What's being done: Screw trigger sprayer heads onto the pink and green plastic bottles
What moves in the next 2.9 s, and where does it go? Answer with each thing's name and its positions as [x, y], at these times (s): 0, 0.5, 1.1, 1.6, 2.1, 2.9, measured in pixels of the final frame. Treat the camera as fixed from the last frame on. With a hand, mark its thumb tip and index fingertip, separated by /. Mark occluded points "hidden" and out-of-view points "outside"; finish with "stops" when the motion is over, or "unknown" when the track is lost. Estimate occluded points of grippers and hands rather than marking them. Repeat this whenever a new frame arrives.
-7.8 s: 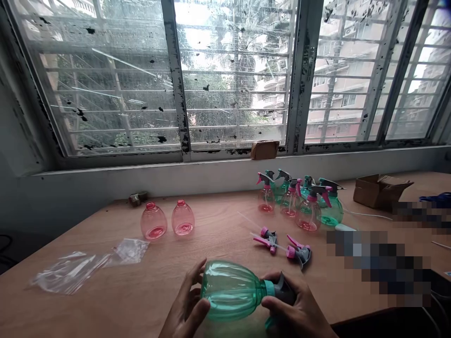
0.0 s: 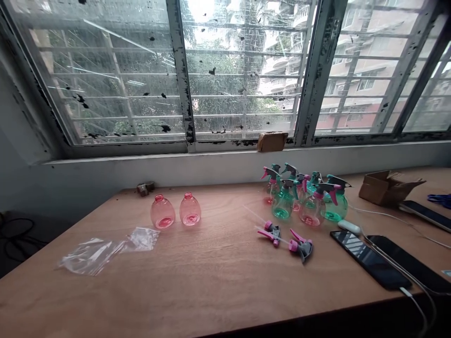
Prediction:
pink plastic bottle: [190, 210] [190, 210] [197, 215] [224, 264] [220, 263] [241, 275]
gray and pink trigger sprayer head: [302, 248] [302, 248] [309, 243] [291, 253] [303, 250] [283, 269]

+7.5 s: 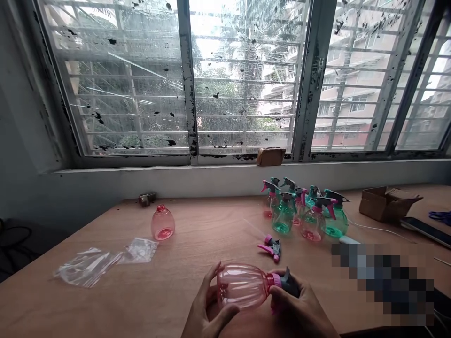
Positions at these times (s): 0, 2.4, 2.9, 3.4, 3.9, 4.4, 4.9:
pink plastic bottle: [243, 285] [242, 281] [243, 282] [241, 284] [235, 280] [239, 292] [239, 290]
left hand: [231, 299]/[219, 262] [210, 269]/[199, 245] [232, 288]/[223, 260] [227, 289]/[222, 262] [221, 279]/[220, 263] [230, 301]/[219, 263] [225, 288]/[220, 264]
right hand: [270, 285]/[269, 277] [270, 287]/[268, 277] [270, 286]/[268, 276] [270, 288]/[269, 276] [268, 287]/[268, 283] [265, 297]/[268, 290] [266, 295]/[267, 289]

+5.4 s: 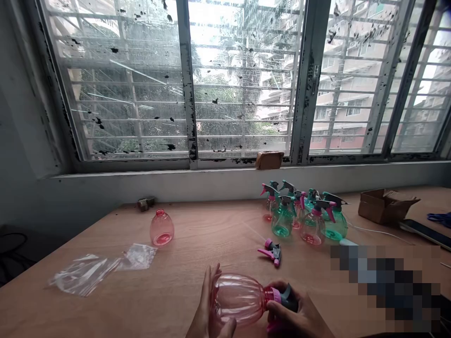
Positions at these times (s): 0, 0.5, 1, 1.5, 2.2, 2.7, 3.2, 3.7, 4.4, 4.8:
pink plastic bottle: [240, 299] [241, 296] [240, 297] [245, 291] [242, 292] [242, 293] stops
left hand: [226, 314]/[211, 265] [232, 310]/[217, 267] [227, 297]/[220, 273] [219, 290]/[226, 275] [221, 303]/[219, 269] [225, 302]/[221, 268] [222, 299]/[223, 271] [220, 294]/[219, 269] [225, 301]/[217, 268] [222, 292]/[218, 266]
right hand: [267, 301]/[266, 296] [267, 296]/[268, 293] [268, 297]/[268, 294] [275, 292]/[272, 285] [271, 296]/[269, 292] [269, 298]/[268, 295] [267, 301]/[267, 298] [268, 297]/[270, 293] [268, 298]/[270, 295] [267, 302]/[269, 299]

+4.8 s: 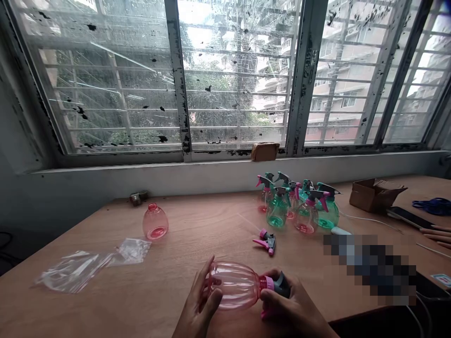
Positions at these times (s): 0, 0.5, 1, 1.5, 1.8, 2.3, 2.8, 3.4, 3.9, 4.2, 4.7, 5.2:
left hand: [215, 284]/[212, 258] [215, 288]/[212, 259] [217, 294]/[212, 260] [228, 303]/[213, 258] [224, 305]/[213, 259] [220, 291]/[212, 256] [218, 285]/[215, 259] [219, 289]/[215, 261] [222, 297]/[216, 261] [224, 295]/[215, 260] [218, 292]/[214, 262] [218, 291]/[212, 263]

